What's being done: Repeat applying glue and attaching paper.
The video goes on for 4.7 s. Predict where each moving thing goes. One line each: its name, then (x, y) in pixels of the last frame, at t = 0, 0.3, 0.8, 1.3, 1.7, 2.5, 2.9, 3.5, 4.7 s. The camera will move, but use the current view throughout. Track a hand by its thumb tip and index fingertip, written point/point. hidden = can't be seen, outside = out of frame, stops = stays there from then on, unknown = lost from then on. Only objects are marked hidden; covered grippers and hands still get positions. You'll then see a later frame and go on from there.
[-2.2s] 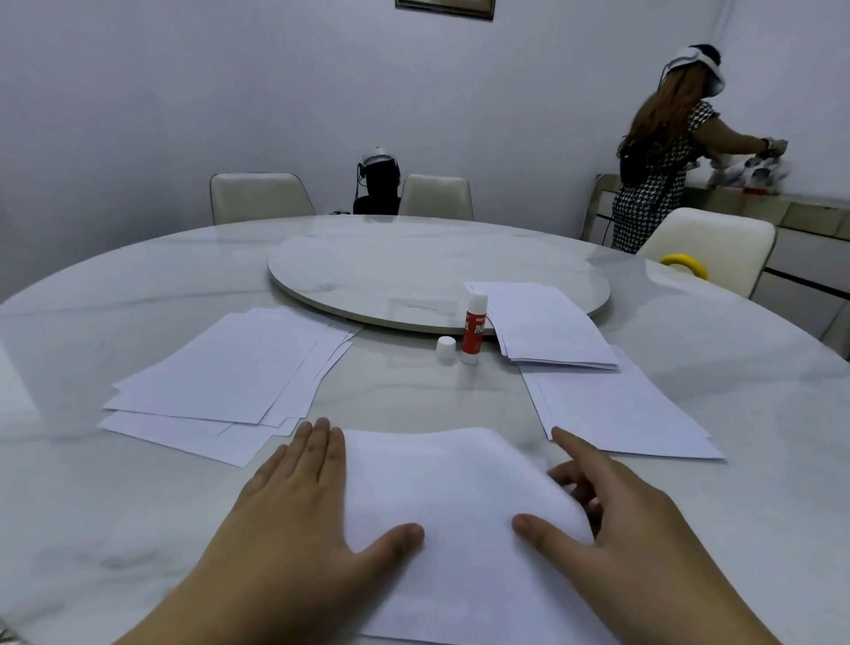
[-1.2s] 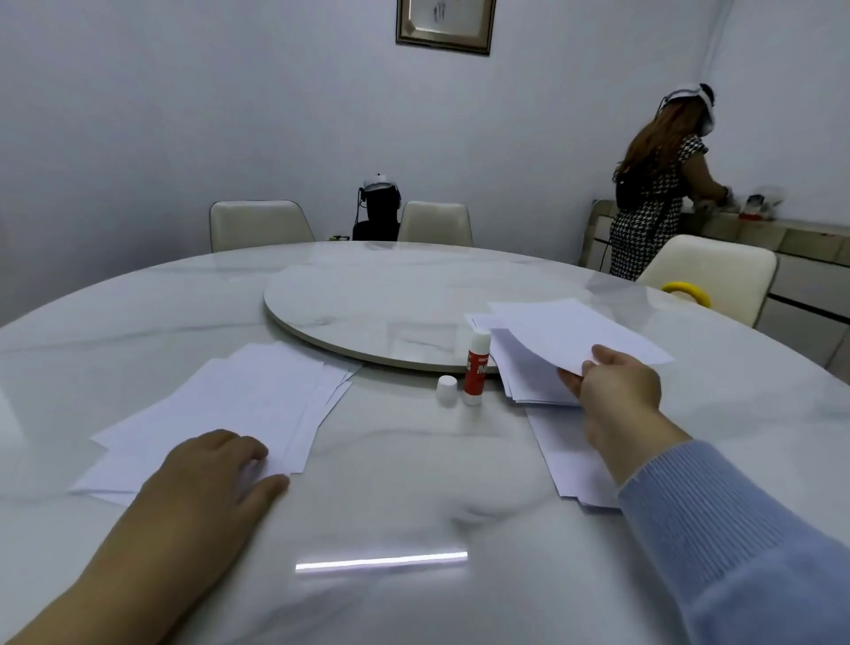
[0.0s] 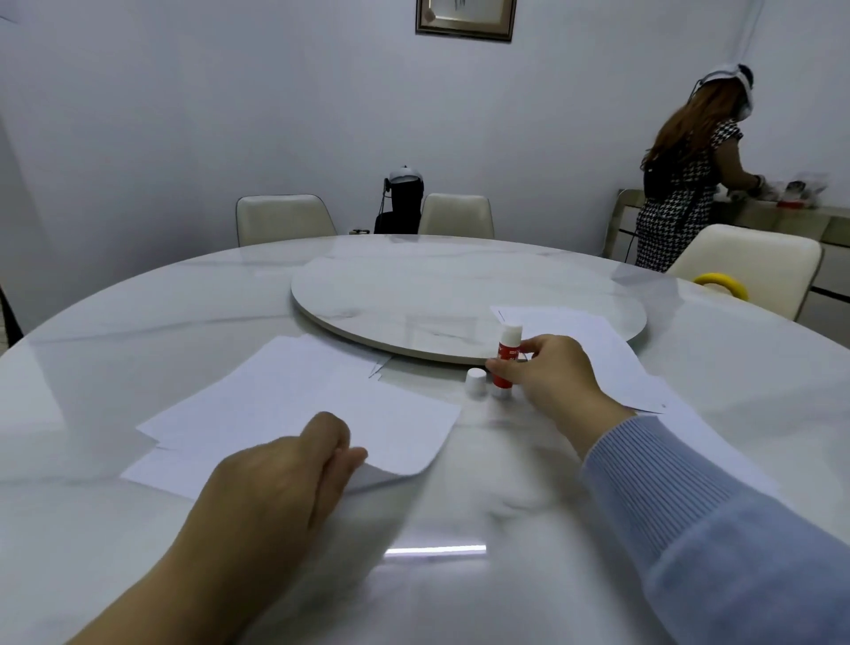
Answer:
white paper sheet: (352, 426) (437, 481) (446, 536) (436, 540) (432, 538) (453, 556) (476, 564) (446, 566) (422, 552)
red and white glue stick: (506, 360) (532, 338) (631, 374) (555, 409) (546, 421) (805, 437) (625, 389) (503, 408) (763, 465)
left hand: (359, 437)/(331, 467) (370, 500)/(375, 509) (524, 477)/(500, 417) (527, 505)/(521, 436) (523, 507)/(521, 438) (535, 582)/(596, 514) (497, 502)/(482, 434) (490, 498)/(477, 431) (502, 514)/(483, 439)
right hand: (485, 357)/(507, 353) (522, 329)/(536, 331) (614, 380)/(626, 363) (539, 398)/(550, 405) (528, 411)/(546, 419) outside/(774, 406) (607, 390)/(614, 378) (491, 402)/(500, 406) (736, 454)/(739, 439)

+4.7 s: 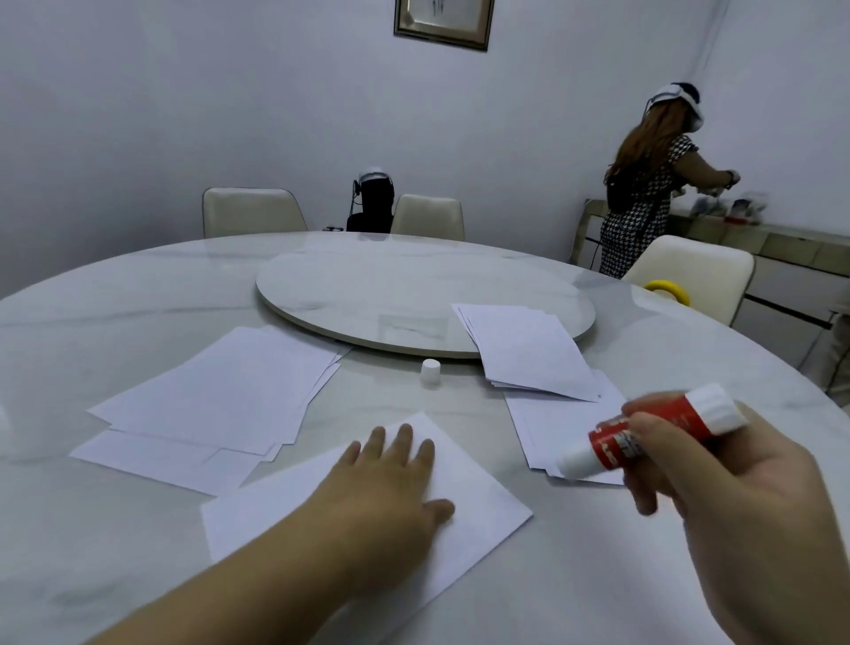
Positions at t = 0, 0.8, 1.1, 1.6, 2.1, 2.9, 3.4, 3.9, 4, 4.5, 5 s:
white paper sheet: (365, 521) (351, 524) (351, 524) (406, 521) (414, 517) (415, 528) (379, 537) (360, 519) (363, 519) (362, 519) (384, 525)
red and white glue stick: (648, 432) (473, 420) (534, 501) (693, 428) (487, 380) (526, 499) (683, 425) (472, 400) (465, 403) (542, 507) (507, 307)
left hand: (442, 487)/(431, 422) (448, 486)/(436, 417) (445, 489)/(432, 419) (501, 545)/(532, 498) (445, 480)/(426, 412) (444, 483)/(424, 415) (401, 535)/(478, 489) (457, 500)/(437, 427) (455, 499)/(436, 426) (455, 498)/(434, 423) (494, 519)/(483, 426)
right hand: (626, 422)/(626, 408) (458, 418)/(467, 421) (521, 508)/(514, 492) (686, 427)/(652, 412) (468, 383)/(472, 384) (517, 510)/(515, 498) (686, 428)/(649, 417) (455, 403)/(460, 399) (448, 408)/(453, 404) (535, 530)/(522, 511) (510, 319)/(504, 311)

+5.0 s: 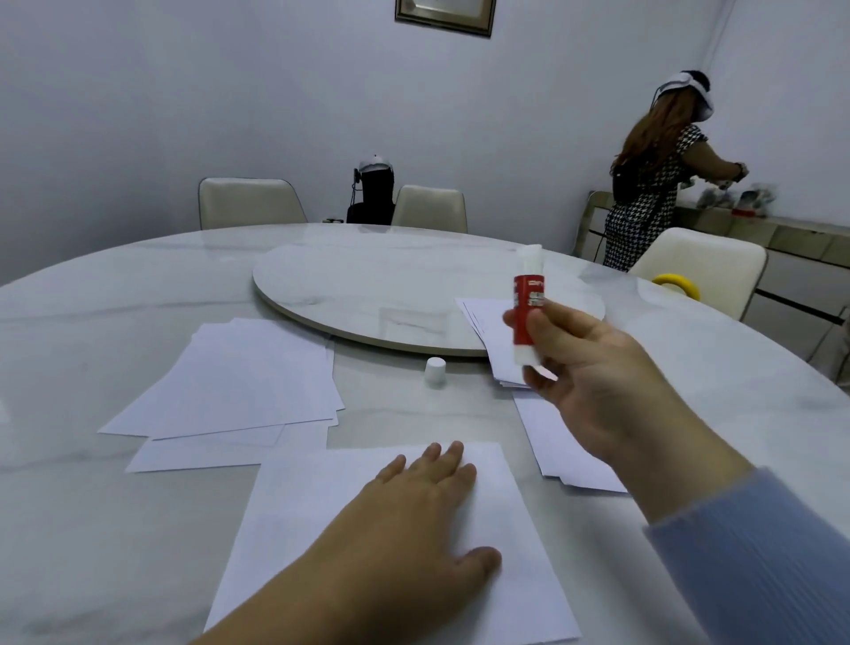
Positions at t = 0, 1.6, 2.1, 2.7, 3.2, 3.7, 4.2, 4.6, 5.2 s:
white paper sheet: (388, 539) (407, 589) (407, 589) (407, 589) hidden hidden hidden hidden hidden
red and white glue stick: (529, 306) (470, 347) stops
white paper sheet: (564, 446) hidden (404, 452) (407, 530) (404, 537) (406, 536) (405, 536) (403, 537) (402, 548)
left hand: (507, 534)/(493, 431) (442, 387)/(407, 287) (305, 448)/(296, 400) (293, 525)/(297, 494) (285, 538)/(293, 501) (286, 543)/(291, 502) (284, 548)/(289, 507) (278, 557)/(287, 514) (311, 494)/(315, 502)

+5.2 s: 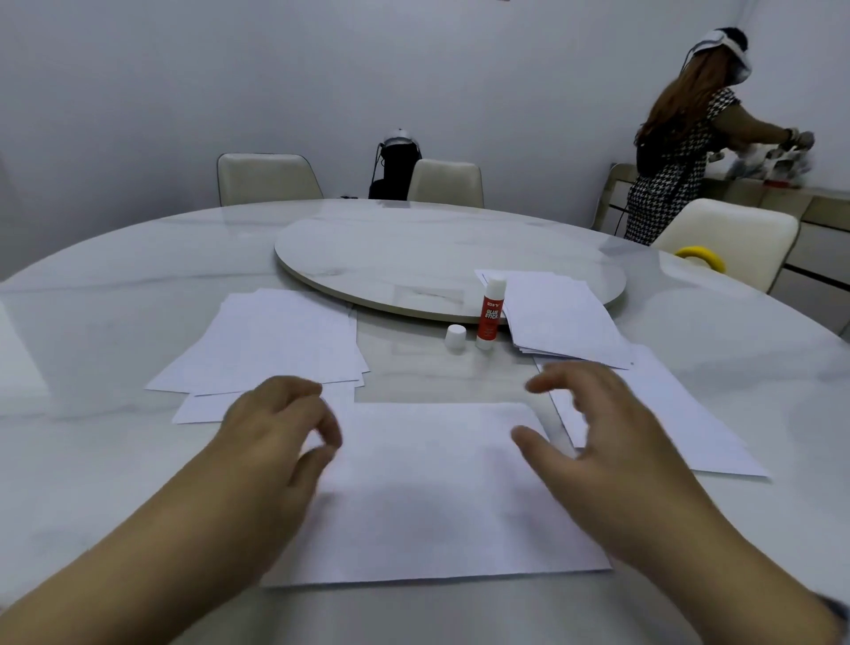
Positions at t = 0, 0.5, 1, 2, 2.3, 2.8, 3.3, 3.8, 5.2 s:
red and white glue stick: (490, 314) (490, 314) (490, 314) (490, 314) (490, 314) (490, 314) (490, 314) (490, 314) (586, 296)
white paper sheet: (432, 489) (427, 485) (424, 487) (494, 413) (695, 213) (555, 303) (559, 305) (585, 303) (585, 303)
white paper sheet: (259, 343) (259, 343) (259, 343) (259, 343) (259, 343) (262, 344) (261, 340) (423, 486) (423, 453)
left hand: (347, 440)/(351, 446) (423, 463)/(393, 387) (378, 450)/(364, 382) (358, 431)/(363, 366) (348, 361)/(335, 302) (341, 356)/(326, 379) (310, 352)/(309, 364) outside/(250, 571) (366, 339)/(382, 328)
right hand: (505, 426)/(514, 383) (430, 458)/(446, 388) (470, 445)/(478, 389) (616, 435)/(597, 408) (746, 285)/(728, 255) (582, 336)/(592, 330) (611, 307)/(610, 318) (495, 484)/(471, 427) (565, 291)/(568, 274)

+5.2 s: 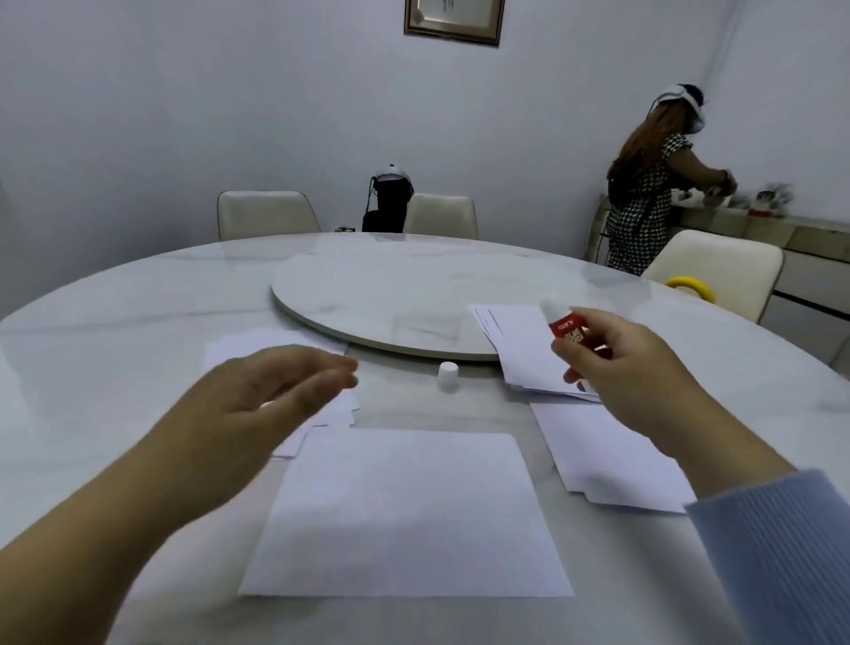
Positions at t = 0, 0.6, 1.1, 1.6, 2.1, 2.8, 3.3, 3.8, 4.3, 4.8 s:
red and white glue stick: (571, 339) (532, 409) (535, 455) (648, 444) (609, 433) (493, 406) (577, 577) (677, 486) (517, 426) (570, 561)
white paper sheet: (405, 512) (402, 514) (401, 516) (398, 517) (439, 524) (420, 533) (421, 531) (415, 548) (383, 549) (377, 550)
left hand: (346, 396)/(366, 378) (487, 478)/(492, 423) (486, 482)/(492, 426) (481, 485)/(496, 431) (460, 466)/(450, 418) (460, 458)/(466, 410) (453, 459)/(464, 409) (478, 499)/(534, 471) (469, 506)/(479, 441) (468, 508)/(477, 442)
right hand: (551, 334)/(553, 317) (512, 390)/(527, 399) (515, 439)/(534, 445) (619, 421)/(641, 435) (599, 414)/(602, 425) (487, 399)/(493, 408) (560, 577)/(546, 564) (666, 461)/(651, 473) (506, 425)/(498, 414) (560, 561)/(549, 550)

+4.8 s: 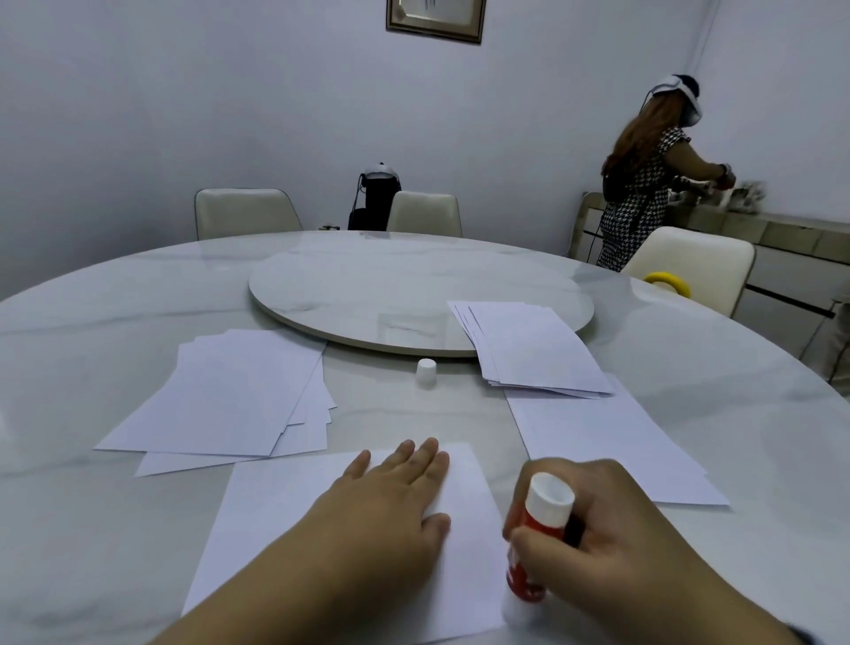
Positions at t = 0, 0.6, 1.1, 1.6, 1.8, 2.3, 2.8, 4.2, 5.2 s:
red and white glue stick: (535, 548) (631, 449) (477, 404) (572, 565) (603, 596) (688, 448) (470, 428) (450, 361) hidden
white paper sheet: (352, 545) (427, 532) (420, 532) (426, 545) (429, 542) (396, 546) (361, 551) (381, 531) (378, 561)
white paper sheet: (614, 439) (614, 439) (614, 439) (614, 439) (614, 439) (614, 439) (614, 439) (614, 439) (604, 386)
left hand: (443, 501)/(453, 436) (455, 476)/(475, 424) (459, 477)/(441, 411) (457, 479)/(439, 415) (458, 476)/(442, 413) (424, 548)/(504, 491) (444, 527)/(440, 437) (436, 487)/(462, 457) (430, 393)/(326, 237)
right hand: (524, 548)/(516, 538) (629, 426)/(614, 440) (461, 403)/(463, 402) (561, 571)/(547, 558) (584, 595)/(583, 597) (697, 435)/(654, 434) (455, 426)/(451, 421) (443, 366)/(473, 327) (719, 268)/(707, 289)

